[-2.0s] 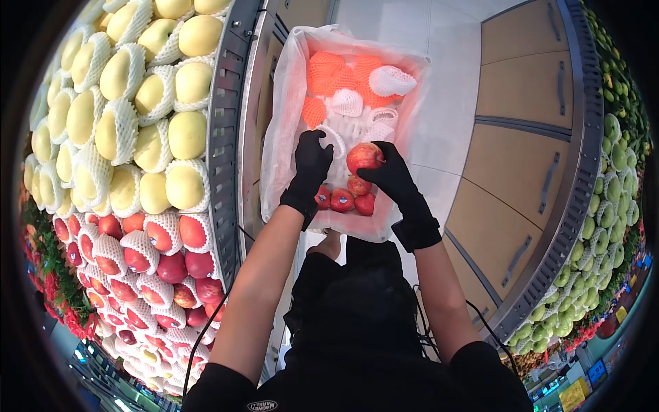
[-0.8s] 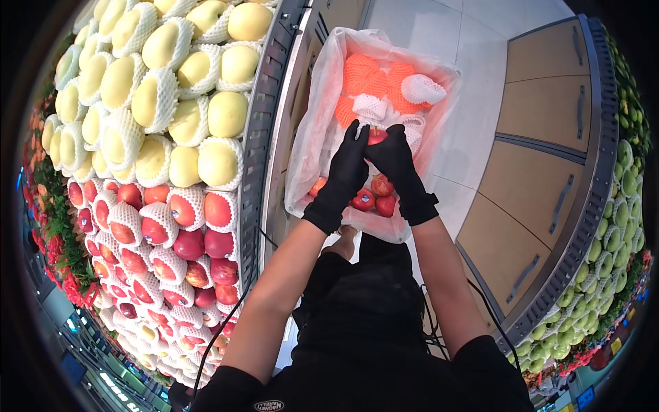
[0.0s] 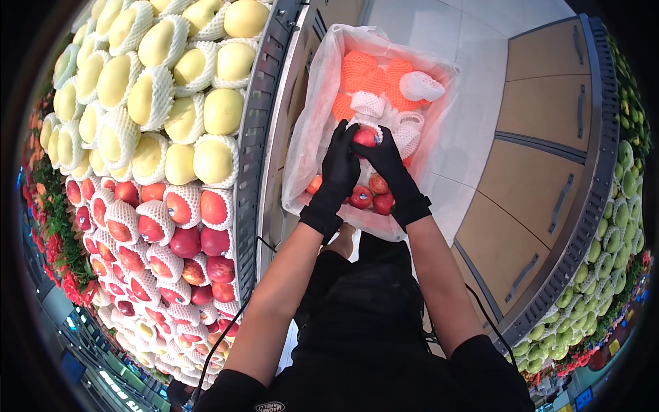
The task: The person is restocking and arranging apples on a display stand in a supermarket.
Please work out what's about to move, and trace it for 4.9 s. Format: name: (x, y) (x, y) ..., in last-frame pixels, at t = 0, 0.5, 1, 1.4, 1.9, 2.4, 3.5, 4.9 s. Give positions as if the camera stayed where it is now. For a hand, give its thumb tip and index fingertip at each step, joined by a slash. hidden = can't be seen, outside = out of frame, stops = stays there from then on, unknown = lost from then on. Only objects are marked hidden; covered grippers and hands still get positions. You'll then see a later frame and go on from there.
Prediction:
red apple with sticker: (366, 138) (347, 139) (351, 144) stops
red-yellow apple: (342, 191) (342, 191) (343, 190) (373, 148) (398, 136) (385, 115) (378, 107) (364, 105)
large red-orange apple with sticker: (315, 184) (315, 184) (315, 184) (315, 184) (315, 184) hidden hidden (389, 141)
white foam net sleeve: (368, 128) (346, 131) (350, 134) stops
left hand: (351, 152)/(356, 124) (337, 179)/(339, 163) (342, 200)/(343, 179) (373, 167)/(373, 134) (366, 113)/(367, 97) (363, 127)/(364, 100) (371, 136)/(362, 109) (396, 134)/(394, 106)
right hand: (352, 145)/(375, 125) (340, 140)/(360, 129) (362, 151)/(373, 138) (373, 148)/(364, 145) (396, 134)/(395, 133) (378, 112)/(382, 111) (363, 117)/(385, 100) (395, 135)/(396, 124)

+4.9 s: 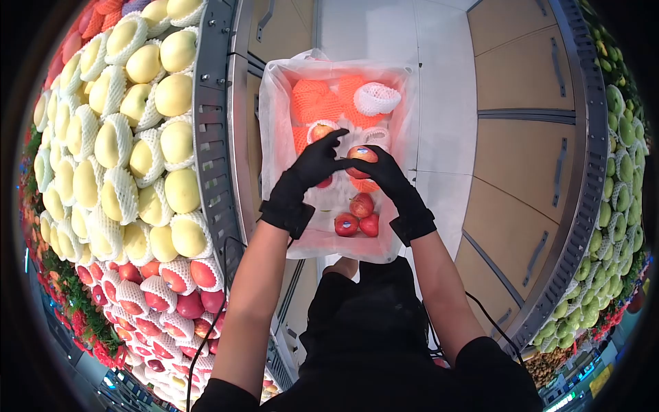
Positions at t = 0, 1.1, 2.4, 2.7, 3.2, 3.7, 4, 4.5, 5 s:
red-yellow apple: (322, 133) (322, 133) (322, 133) (322, 133) (318, 138) (320, 165) (211, 235) (119, 362) (129, 335)
large red-orange apple with sticker: (360, 162) (314, 168) (288, 186) (275, 196) (257, 234) (200, 335) (186, 377) (178, 402) (175, 403)
white foam net sleeve: (322, 126) (322, 126) (322, 126) (322, 126) (316, 133) (322, 158) (228, 210) (119, 346) (132, 328)
white foam net sleeve: (379, 99) (310, 138) (296, 183) (283, 194) (278, 220) (235, 278) (204, 313) (177, 366) (173, 384)
left hand: (353, 164)/(346, 133) (323, 170)/(308, 142) (291, 191)/(289, 176) (274, 201)/(278, 184) (265, 237)/(250, 207) (211, 314)/(197, 280) (183, 349)/(178, 327) (178, 393)/(167, 378) (175, 405)/(169, 394)
right hand: (353, 164)/(354, 151) (313, 167)/(325, 153) (317, 172)/(318, 170) (331, 153)/(326, 125) (321, 157)/(319, 125) (312, 184)/(324, 151) (222, 265)/(205, 228) (137, 374)/(110, 357) (141, 337)/(122, 337)

